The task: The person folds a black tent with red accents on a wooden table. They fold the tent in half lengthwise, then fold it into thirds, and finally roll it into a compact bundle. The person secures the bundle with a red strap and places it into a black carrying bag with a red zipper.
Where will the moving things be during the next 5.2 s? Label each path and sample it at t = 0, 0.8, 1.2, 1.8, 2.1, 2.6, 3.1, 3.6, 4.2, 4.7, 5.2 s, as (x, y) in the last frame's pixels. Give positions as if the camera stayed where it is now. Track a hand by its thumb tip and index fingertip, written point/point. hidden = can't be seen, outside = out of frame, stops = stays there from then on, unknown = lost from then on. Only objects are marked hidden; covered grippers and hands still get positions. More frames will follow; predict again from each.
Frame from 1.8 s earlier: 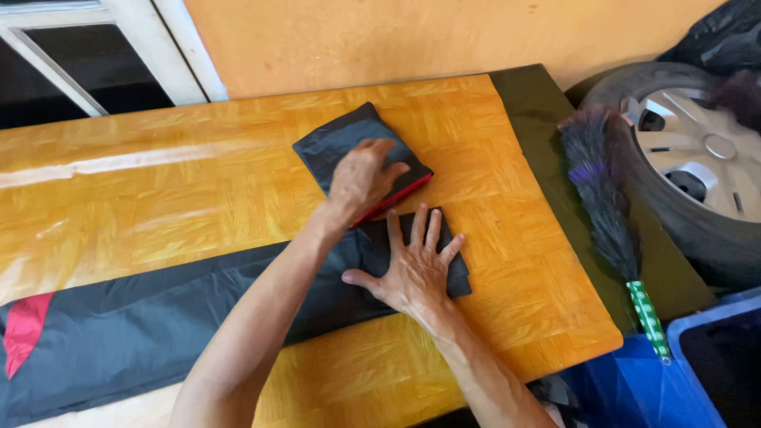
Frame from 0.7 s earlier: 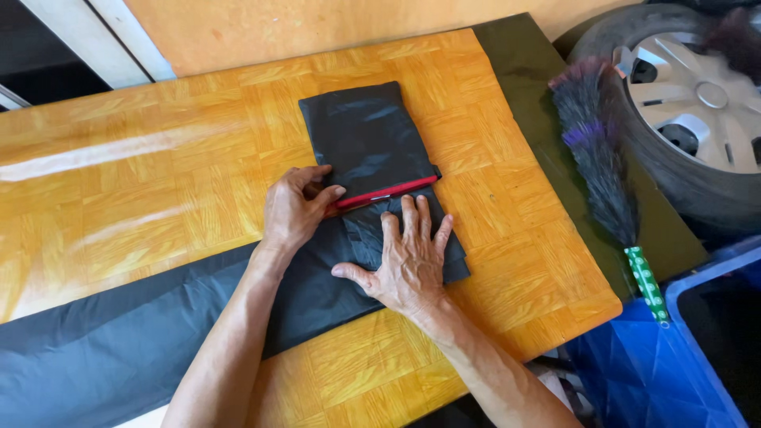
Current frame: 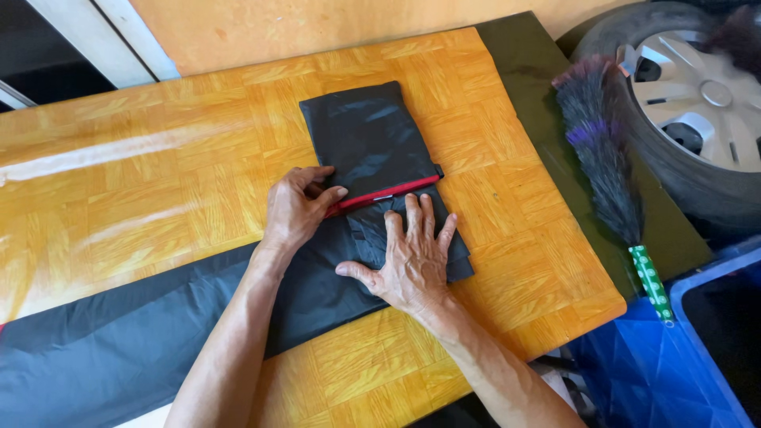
black pouch with red zipper: (370, 145) (369, 146) (350, 127) stops
black tent fabric with red accent: (190, 321) (185, 327) (184, 331) (181, 333) (173, 328) (167, 338) (171, 337) (169, 336) (172, 332) (177, 332) (141, 353)
left hand: (343, 192)/(332, 172) (344, 194)/(331, 173) (325, 175)/(309, 153) (361, 244)/(361, 239) (356, 248)/(358, 239) (350, 248)/(356, 242) (366, 288)/(356, 245) (365, 288)/(353, 246) (351, 280)/(349, 246) (365, 255)/(350, 231) (281, 192)/(319, 229)
right hand: (341, 272)/(388, 216) (341, 272)/(388, 218) (341, 273)/(388, 219) (349, 270)/(390, 221) (395, 244)/(431, 197) (462, 245)/(467, 242) (387, 265)/(420, 238) (365, 280)/(398, 252) (382, 295)/(390, 289) (374, 294)/(390, 291) (375, 321)/(349, 258)

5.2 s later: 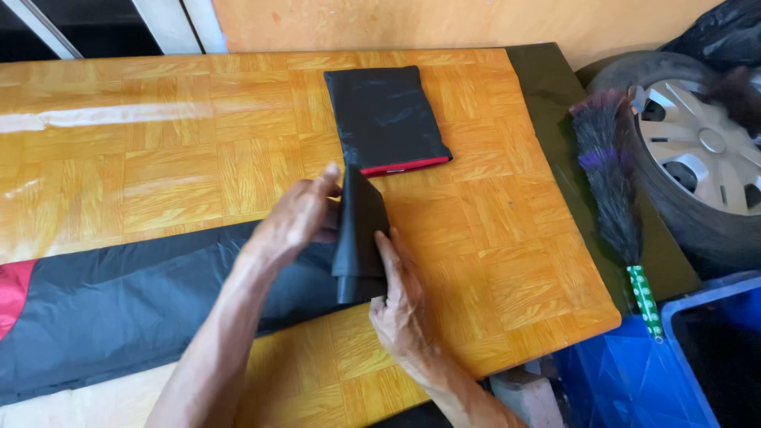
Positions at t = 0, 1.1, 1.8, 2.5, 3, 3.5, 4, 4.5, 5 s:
black pouch with red zipper: (386, 120) (386, 120) (386, 120) (386, 120) (386, 120) (380, 132) (382, 140) (387, 139) (389, 139)
black tent fabric with red accent: (184, 297) (158, 304) (162, 305) (253, 271) (262, 270) (265, 267) (265, 267) (264, 266) (259, 269)
left hand: (335, 164)/(359, 206) (312, 231)/(300, 212) (307, 282)/(297, 236) (397, 264)/(382, 218) (400, 265)/(385, 217) (403, 265)/(381, 223) (401, 266)/(380, 224) (401, 265)/(380, 225) (394, 263)/(377, 226)
right hand: (395, 301)/(383, 236) (320, 267)/(351, 217) (329, 278)/(358, 212) (437, 211)/(452, 182) (456, 179)/(453, 146) (442, 176)/(431, 167) (445, 186)/(435, 163) (442, 198)/(437, 178) (403, 233)/(418, 198)

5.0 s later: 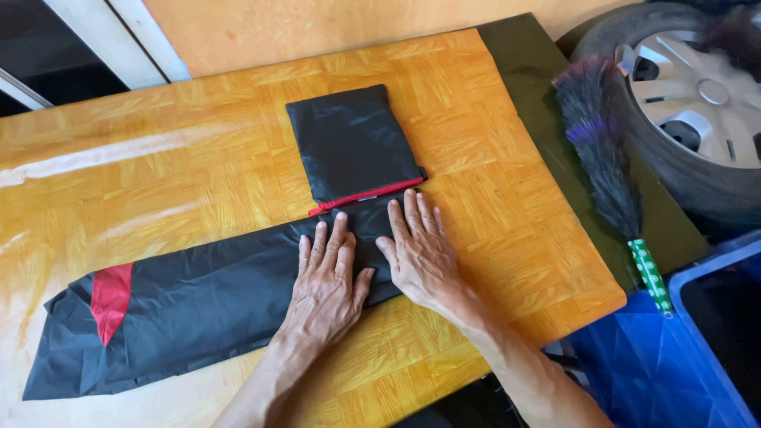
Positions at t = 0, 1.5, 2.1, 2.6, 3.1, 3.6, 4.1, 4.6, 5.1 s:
left hand: (373, 273)/(353, 237) (378, 305)/(348, 238) (381, 305)/(347, 238) (378, 306)/(346, 246) (381, 308)/(345, 247) (374, 275)/(346, 245) (373, 275)/(358, 222) (370, 281)/(343, 226) (243, 375)/(208, 378)
right hand: (380, 240)/(392, 202) (353, 264)/(342, 221) (354, 265)/(341, 221) (349, 265)/(351, 213) (407, 215)/(422, 184) (418, 202)/(428, 182) (361, 239)/(381, 204) (349, 259)/(353, 213) (350, 263)/(352, 216)

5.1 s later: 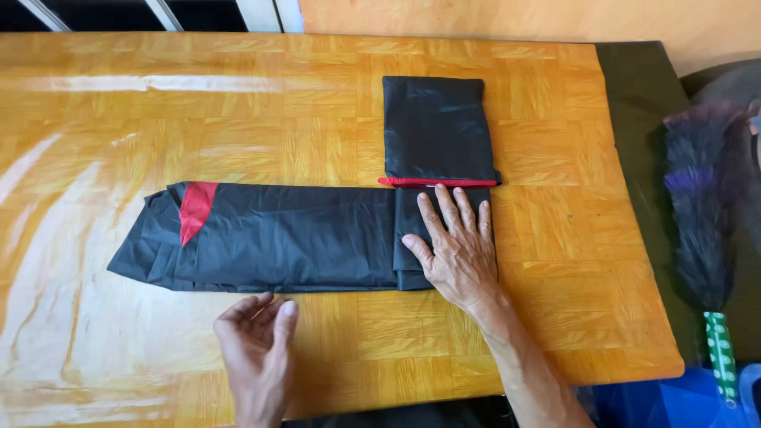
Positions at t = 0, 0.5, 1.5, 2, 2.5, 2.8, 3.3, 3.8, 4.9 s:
black tent fabric with red accent: (307, 238) (311, 236) (337, 236) (381, 240) (382, 241) (381, 240) (327, 243) (303, 246) (331, 251)
left hand: (287, 309)/(255, 302) (268, 254)/(260, 250) (273, 260)/(273, 256) (302, 271)/(311, 236) (298, 266)/(318, 241) (284, 272)/(302, 235) (284, 260)/(276, 238) (279, 257)/(261, 232) (293, 282)/(291, 256)
right hand: (405, 241)/(420, 197) (405, 241)/(421, 195) (402, 242)/(420, 199) (404, 245)/(419, 199) (403, 246)/(417, 199) (405, 245)/(419, 200) (401, 245)/(417, 201) (313, 197)/(309, 186) (328, 192)/(321, 178)

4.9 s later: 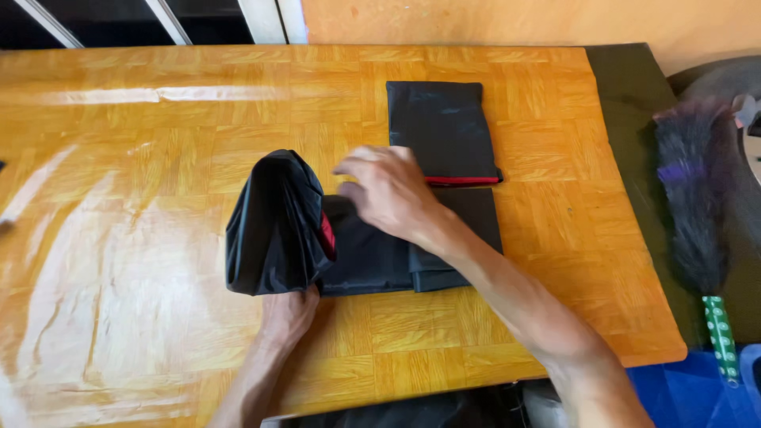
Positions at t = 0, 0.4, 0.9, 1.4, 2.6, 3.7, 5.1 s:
black tent fabric with red accent: (342, 247) (360, 240) (393, 238) (393, 240) (397, 235) stops
left hand: (308, 279)/(304, 254) (313, 275)/(311, 258) (304, 285)/(345, 225) (353, 294)/(351, 237) (396, 246)/(398, 217) (399, 252)/(402, 220) (414, 285)/(404, 204)
right hand: (341, 189)/(333, 176) (419, 239)/(422, 196) (416, 243)/(420, 200) (417, 245)/(419, 200) (420, 240)/(420, 196) (420, 242)/(422, 193) (439, 285)/(420, 218)

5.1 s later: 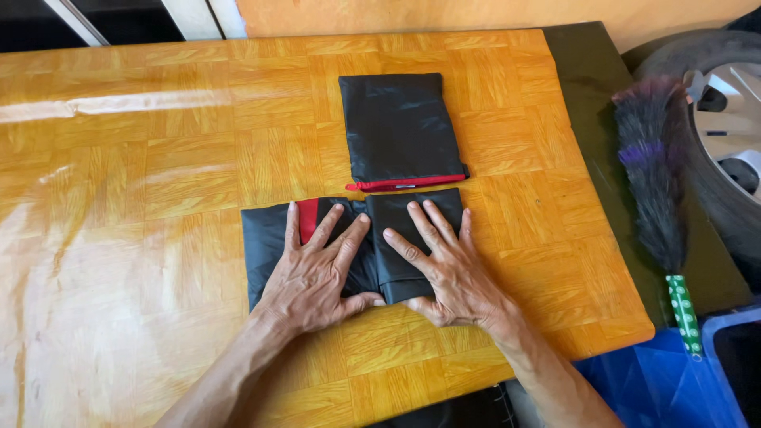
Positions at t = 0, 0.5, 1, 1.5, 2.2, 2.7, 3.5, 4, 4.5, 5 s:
black tent fabric with red accent: (364, 254) (363, 256) (366, 253) (361, 252) (355, 250) (322, 252) (315, 249) (330, 247) (370, 252) (371, 262)
left hand: (382, 306)/(365, 219) (385, 299)/(380, 224) (383, 286)/(382, 227) (380, 278)/(381, 226) (359, 268)/(367, 222) (307, 252)/(309, 218) (276, 207)/(267, 215) (312, 234)/(277, 210) (343, 283)/(336, 220) (352, 280)/(341, 225)
right hand: (409, 302)/(383, 233) (386, 327)/(377, 235) (390, 266)/(404, 212) (396, 261)/(428, 192) (365, 280)/(398, 236) (349, 284)/(364, 235) (356, 306)/(317, 246) (330, 302)/(379, 207) (392, 262)/(419, 206) (391, 256)/(414, 213)

